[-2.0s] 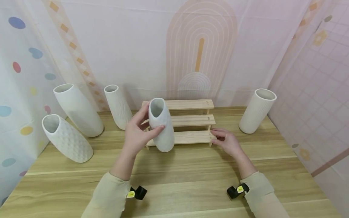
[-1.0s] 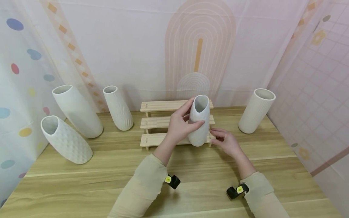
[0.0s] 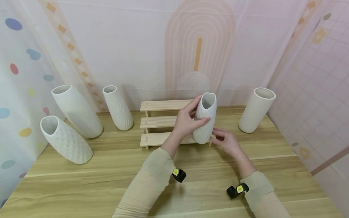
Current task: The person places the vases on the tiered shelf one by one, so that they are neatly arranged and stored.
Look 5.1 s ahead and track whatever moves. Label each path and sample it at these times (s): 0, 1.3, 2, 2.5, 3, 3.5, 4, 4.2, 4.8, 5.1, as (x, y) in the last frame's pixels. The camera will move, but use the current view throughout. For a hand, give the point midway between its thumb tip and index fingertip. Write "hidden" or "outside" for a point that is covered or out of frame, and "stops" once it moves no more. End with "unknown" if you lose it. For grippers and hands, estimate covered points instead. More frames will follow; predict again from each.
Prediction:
left hand: (198, 106) (183, 118) (160, 133) (131, 132) (95, 132) (51, 135) (27, 134) (32, 134) (52, 132) (54, 132)

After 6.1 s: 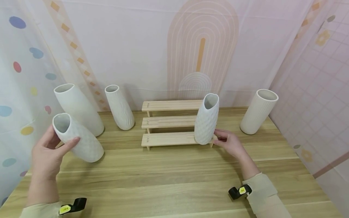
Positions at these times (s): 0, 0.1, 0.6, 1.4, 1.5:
white dimpled vase with heart-shaped mouth: (79, 139) (82, 137) (110, 134) (153, 129) hidden
left hand: (65, 130) (68, 129) (97, 126) (143, 120) unknown

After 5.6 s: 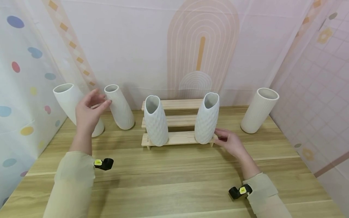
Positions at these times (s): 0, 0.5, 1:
left hand: (99, 96) (101, 92) (107, 92)

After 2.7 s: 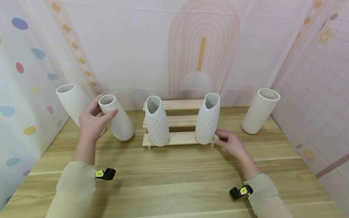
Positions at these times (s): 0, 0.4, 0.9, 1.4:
white tapered vase with wavy ridges: (117, 118) (115, 121) (114, 127) (114, 106)
left hand: (105, 103) (100, 105) (98, 109) (99, 88)

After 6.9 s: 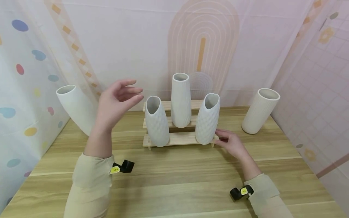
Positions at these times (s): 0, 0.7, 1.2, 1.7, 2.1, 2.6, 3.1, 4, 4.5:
left hand: (133, 89) (122, 117) (103, 131) (72, 129) (61, 122) (58, 112) (70, 107) (74, 107) (80, 108)

